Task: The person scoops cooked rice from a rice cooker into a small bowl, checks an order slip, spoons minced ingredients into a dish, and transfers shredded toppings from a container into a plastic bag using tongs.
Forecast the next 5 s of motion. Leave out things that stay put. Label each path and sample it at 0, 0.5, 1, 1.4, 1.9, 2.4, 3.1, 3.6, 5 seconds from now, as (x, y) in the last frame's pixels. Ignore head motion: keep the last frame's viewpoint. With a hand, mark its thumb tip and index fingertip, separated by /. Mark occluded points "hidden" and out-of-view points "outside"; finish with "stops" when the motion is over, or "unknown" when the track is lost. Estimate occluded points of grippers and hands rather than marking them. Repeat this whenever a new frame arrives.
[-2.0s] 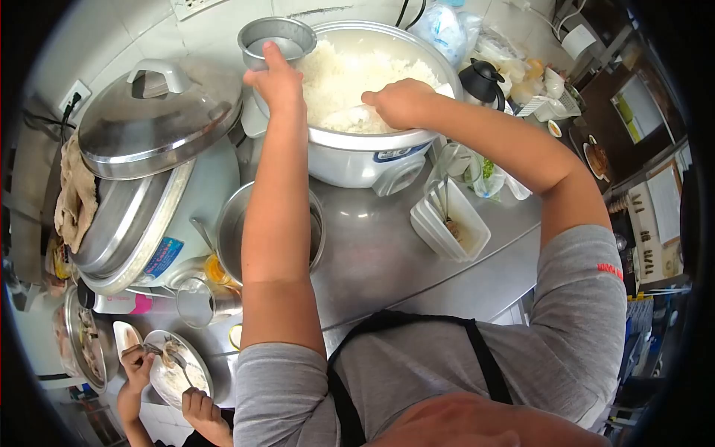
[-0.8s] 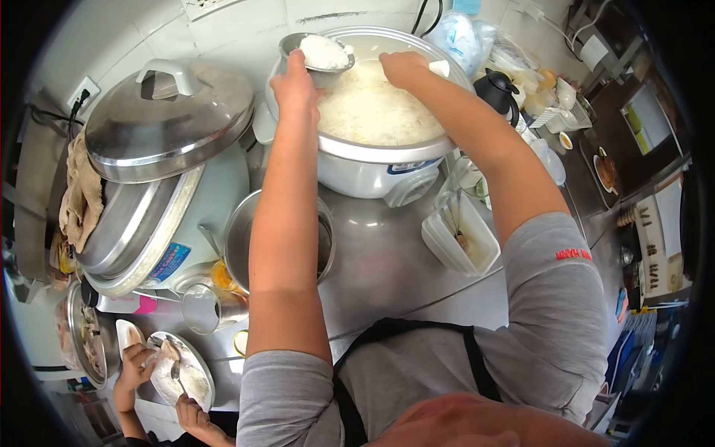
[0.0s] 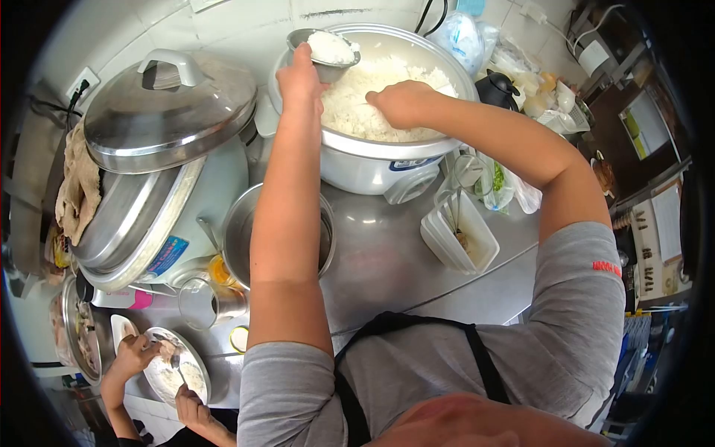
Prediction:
small round metal bowl: (324, 55) (327, 55) (334, 59) (345, 60) (321, 44) (319, 47) (328, 48) (326, 45) (346, 106)
white plastic rice paddle: (385, 110) (412, 84) (354, 51) (367, 47) (385, 26) (414, 115) (378, 29) outside (421, 113)
left hand: (305, 45)/(314, 53) (307, 51)/(310, 56) (311, 47)/(322, 54) (316, 45)/(328, 50) (299, 46)/(310, 43) (302, 46)/(308, 42) (312, 49)/(316, 43) (311, 46)/(319, 39) (317, 99)/(331, 86)
right hand: (395, 111)/(383, 103) (431, 86)/(427, 85) (384, 64)/(355, 44) (401, 58)/(365, 48) (413, 43)/(393, 30) (426, 118)/(399, 113) (388, 51)/(380, 23) (381, 29)/(354, 6) (432, 112)/(411, 89)

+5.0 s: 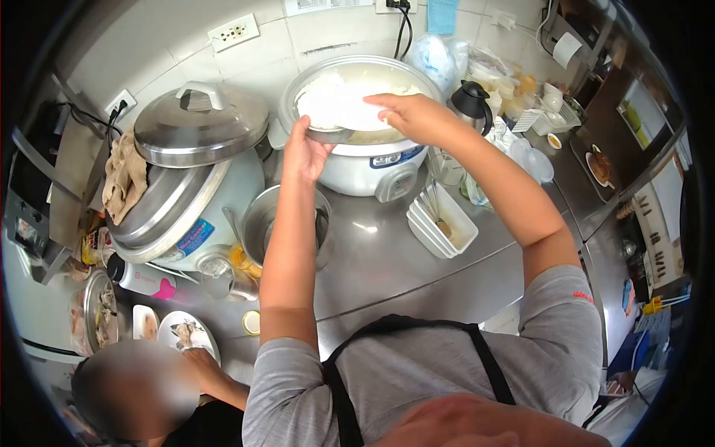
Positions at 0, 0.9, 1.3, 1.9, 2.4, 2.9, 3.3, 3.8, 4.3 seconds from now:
small round metal bowl: (328, 120) (338, 119) (336, 115) (339, 111) (313, 108) (192, 210) (211, 306) (228, 329) hidden
white plastic rice paddle: (363, 113) (357, 102) (348, 112) (353, 72) (373, 113) (280, 185) (296, 213) stops
steel rice cooker lid with white handle: (201, 123) (201, 123) (201, 123) (201, 123) (201, 123) (201, 123) (194, 126) (223, 89) (358, 94)
left hand: (307, 116)/(319, 107) (316, 112)/(329, 107) (317, 115)/(328, 108) (322, 115)/(321, 107) (293, 118)/(305, 102) (160, 263)/(169, 225) (192, 342)/(199, 311) (208, 363)/(211, 331) unknown
right hand: (383, 115)/(370, 102) (377, 105)/(377, 100) (362, 124)/(366, 110) (362, 74)/(370, 79) (373, 117)/(380, 103) (295, 179)/(275, 180) (207, 96)/(207, 76) (246, 45)/(243, 25) (363, 66)/(356, 54)

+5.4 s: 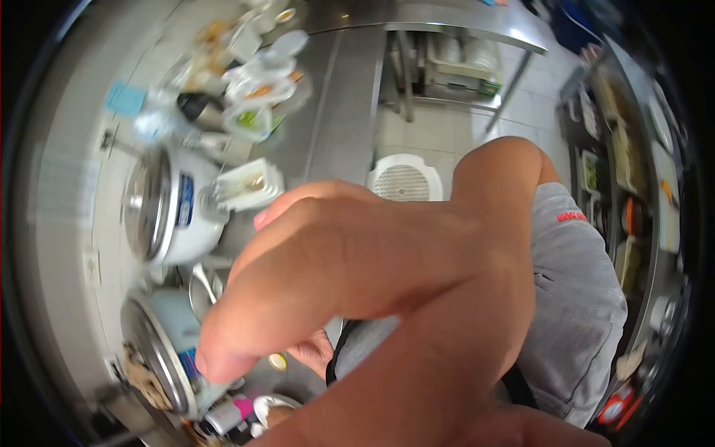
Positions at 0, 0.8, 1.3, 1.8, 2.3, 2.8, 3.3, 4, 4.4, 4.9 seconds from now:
small round metal bowl: hidden (584, 107) (641, 107) (660, 120) (655, 122) (657, 118) (657, 118) (657, 118) hidden hidden
left hand: (276, 340)/(272, 318) (569, 91)/(568, 97) (590, 49)/(592, 60) (604, 58)/(601, 64) (596, 66)/(587, 66) (500, 102)/(479, 102) (458, 102)/(439, 109) (329, 42)/(319, 42) outside outside
right hand: (424, 415)/outside (607, 107)/(583, 99) (651, 125)/(641, 105) (653, 120)/(658, 120) (653, 125)/(656, 124) (605, 66)/(608, 71) (547, 28)/(547, 28) outside outside outside

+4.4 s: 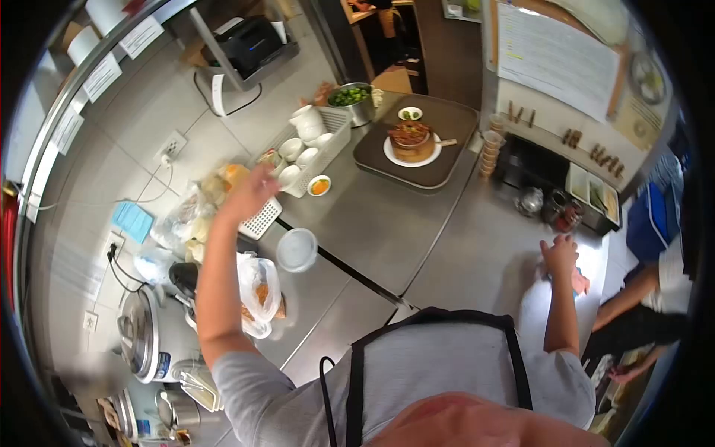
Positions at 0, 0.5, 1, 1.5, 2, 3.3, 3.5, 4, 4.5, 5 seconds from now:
printed order slip: (227, 25) (227, 25) (224, 21) (262, 59) (354, 241) (242, 260) stops
left hand: (277, 185)/(273, 170) (254, 35)/(242, 31) (220, 31)/(215, 32) (252, 78)/(250, 78) (339, 258)/(335, 253) (237, 262)/(235, 271) (228, 258)/(222, 265) (131, 150)/(131, 153) (106, 77)/(106, 82) (76, 121)/(81, 123)
right hand: (546, 243)/(556, 242) (449, 233)/(450, 225) (452, 230)/(451, 224) (452, 232)/(451, 227) (350, 238)/(346, 232) (402, 261)/(401, 254) (403, 261)/(402, 254) (452, 230)/(452, 228) stops

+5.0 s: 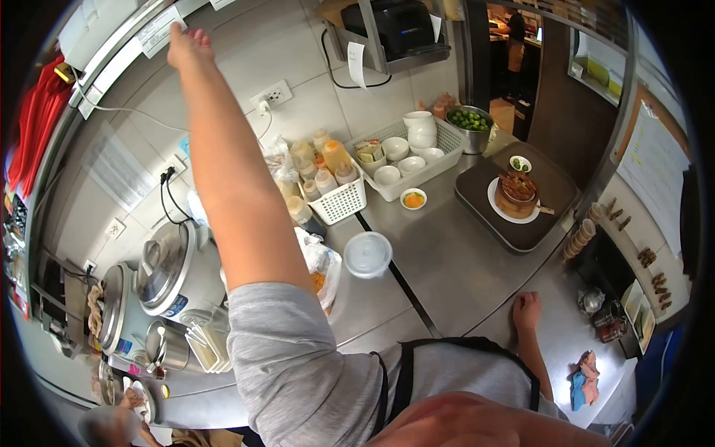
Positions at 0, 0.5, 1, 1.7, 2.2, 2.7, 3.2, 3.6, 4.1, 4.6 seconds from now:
left hand: (176, 24)/(182, 30) (134, 79)/(135, 78) (110, 84)/(129, 86) (313, 314)/(318, 307) (281, 393)/(280, 387) (318, 385)/(314, 379) (333, 405)/(318, 397) (339, 378)/(323, 368) (344, 288)/(328, 276) (402, 174)/(401, 168)
right hand: (520, 300)/(522, 299) (521, 299)/(522, 298) (520, 298)/(522, 297) (518, 297)/(521, 293) (515, 306)/(516, 300) (525, 340)/(527, 334) (519, 338)/(519, 335) (519, 328)/(520, 326) (520, 319)/(520, 319) (505, 308)/(506, 307)

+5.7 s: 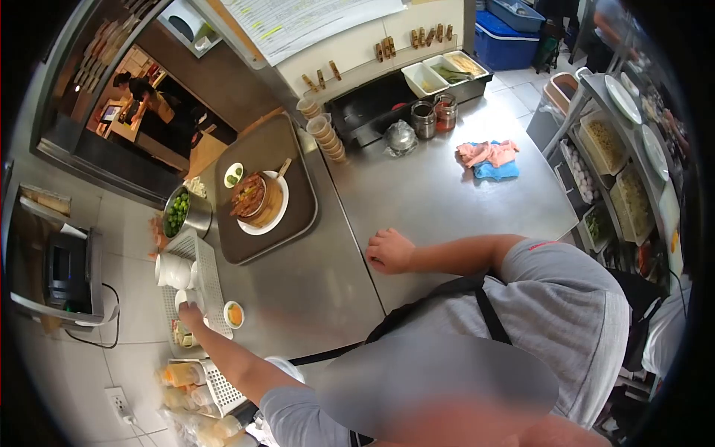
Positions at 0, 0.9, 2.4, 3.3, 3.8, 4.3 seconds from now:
small white dish: (184, 301) (408, 260) hidden (424, 259) stops
white rectangular container of minced garlic: (423, 78) (413, 76) (388, 270) (398, 261) stops
small metal spoon: hidden hidden (393, 266) (408, 254) (412, 254) (413, 246)
left hand: (192, 301)/(189, 301) (417, 284)/(410, 271) (398, 284)/(353, 281) (419, 276)/(368, 266) (416, 273)/(372, 257) (414, 277)/(370, 259)
right hand: (374, 261)/(374, 259) (418, 83)/(418, 80) (419, 258)/(406, 257) (426, 255)/(417, 256) (428, 255)/(417, 253) (437, 253)/(425, 250)

